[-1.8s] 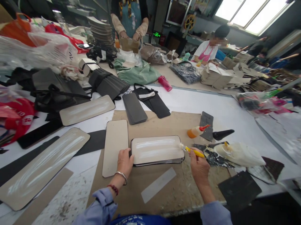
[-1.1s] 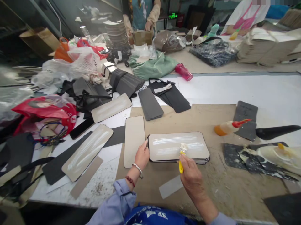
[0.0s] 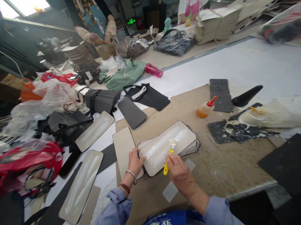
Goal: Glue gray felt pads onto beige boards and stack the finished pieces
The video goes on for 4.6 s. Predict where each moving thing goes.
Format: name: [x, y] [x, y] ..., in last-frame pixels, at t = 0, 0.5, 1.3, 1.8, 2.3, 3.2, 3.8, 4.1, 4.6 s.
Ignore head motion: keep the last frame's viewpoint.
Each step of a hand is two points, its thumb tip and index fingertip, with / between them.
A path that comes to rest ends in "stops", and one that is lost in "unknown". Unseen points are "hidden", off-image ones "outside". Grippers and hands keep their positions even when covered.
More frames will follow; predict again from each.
yellow-handled glue brush: [169, 157] [187, 124] [193, 122] [199, 119] [225, 105] [166, 151] [187, 147] [151, 162] [182, 132]
beige rounded board: [167, 148] [165, 150] [170, 148] [185, 149] [188, 157] [155, 153] [156, 154] [156, 153] [159, 153]
left hand: [144, 156]/[141, 152] [143, 157]/[142, 154] [142, 154]/[141, 157] [141, 154]/[147, 157] [136, 154]/[147, 148] [140, 173]/[144, 167] [142, 174]/[144, 165] [143, 177]/[144, 166] [143, 174]/[144, 167]
right hand: [169, 162]/[166, 156] [186, 127]/[185, 127] [190, 128]/[193, 128] unknown

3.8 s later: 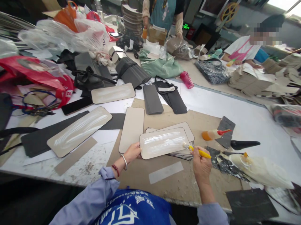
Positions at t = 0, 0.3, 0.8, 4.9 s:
yellow-handled glue brush: [198, 151] [163, 146] [195, 139] [282, 179]
beige rounded board: [165, 142] [166, 141] [163, 144] [155, 101]
right hand: [196, 149]/[195, 149] [163, 144]/[162, 144] [193, 137]/[191, 138] [283, 175]/[271, 174]

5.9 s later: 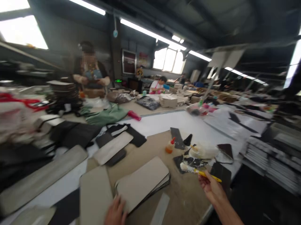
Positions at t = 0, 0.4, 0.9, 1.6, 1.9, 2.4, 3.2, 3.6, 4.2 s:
yellow-handled glue brush: [200, 173] [152, 177] [159, 164] [145, 184] [171, 166] [160, 177] [137, 179] [165, 163] [150, 180]
left hand: [122, 212]/[126, 203] [125, 217]/[128, 207] [124, 216]/[127, 208] [125, 215]/[124, 208] [124, 214]/[123, 208] [122, 213]/[120, 207] [122, 217]/[120, 216] stops
right hand: [202, 171]/[203, 174] [153, 174]/[154, 175] [157, 159]/[159, 161] [146, 178]/[147, 180] [170, 163]/[171, 164] [158, 181]/[156, 178] [136, 176]/[137, 176] [164, 160]/[165, 162] [150, 182]/[148, 184]

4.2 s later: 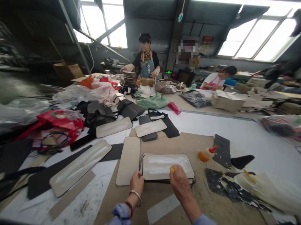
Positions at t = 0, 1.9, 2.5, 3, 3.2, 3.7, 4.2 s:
yellow-handled glue brush: [172, 170] [178, 160] [167, 165] [160, 168] [160, 165] [199, 170] [209, 177]
beige rounded board: [168, 167] [194, 160] [163, 171] [166, 170] [164, 172] [162, 172] [172, 142]
left hand: [142, 178]/[142, 177] [142, 171]/[143, 174] [139, 172]/[145, 170] [142, 177]/[144, 172] [142, 178]/[145, 172] [144, 173]/[145, 167] unknown
right hand: [171, 171]/[169, 172] [176, 159]/[175, 157] unknown

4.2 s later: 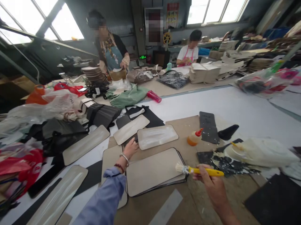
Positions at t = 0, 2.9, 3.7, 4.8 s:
yellow-handled glue brush: [199, 171] [224, 182] [191, 170] [125, 189]
right hand: [199, 167]/[197, 168] [212, 176]/[214, 176] [187, 167]/[192, 167] [125, 194]/[121, 189]

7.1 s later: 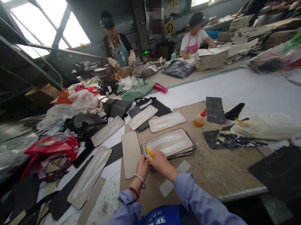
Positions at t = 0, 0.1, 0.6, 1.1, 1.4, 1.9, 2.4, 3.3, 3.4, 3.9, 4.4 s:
yellow-handled glue brush: [150, 152] [146, 154] [165, 144] [168, 142] [140, 162] [149, 147] [130, 147] [122, 156] [124, 157] [123, 132] [132, 158]
beige rounded board: [169, 143] [169, 143] [164, 145] [171, 152] [154, 166] [114, 200] [109, 202] stops
left hand: [148, 160]/[149, 159] [148, 159]/[149, 158] [160, 168]/[156, 158] [173, 167]/[166, 156] [132, 179]/[138, 175] outside [128, 169]/[126, 164] [125, 167]/[126, 162] [124, 167]/[125, 162] [122, 167]/[124, 162] [122, 167]/[124, 163]
right hand: [148, 155]/[151, 156] [145, 155]/[148, 156] [167, 146]/[168, 148] [163, 146]/[170, 149] [133, 166]/[144, 167] [147, 140]/[148, 144] [126, 146]/[131, 145] [123, 157]/[123, 158] [123, 158]/[124, 159] [122, 133]/[124, 133] [131, 159]/[133, 160]

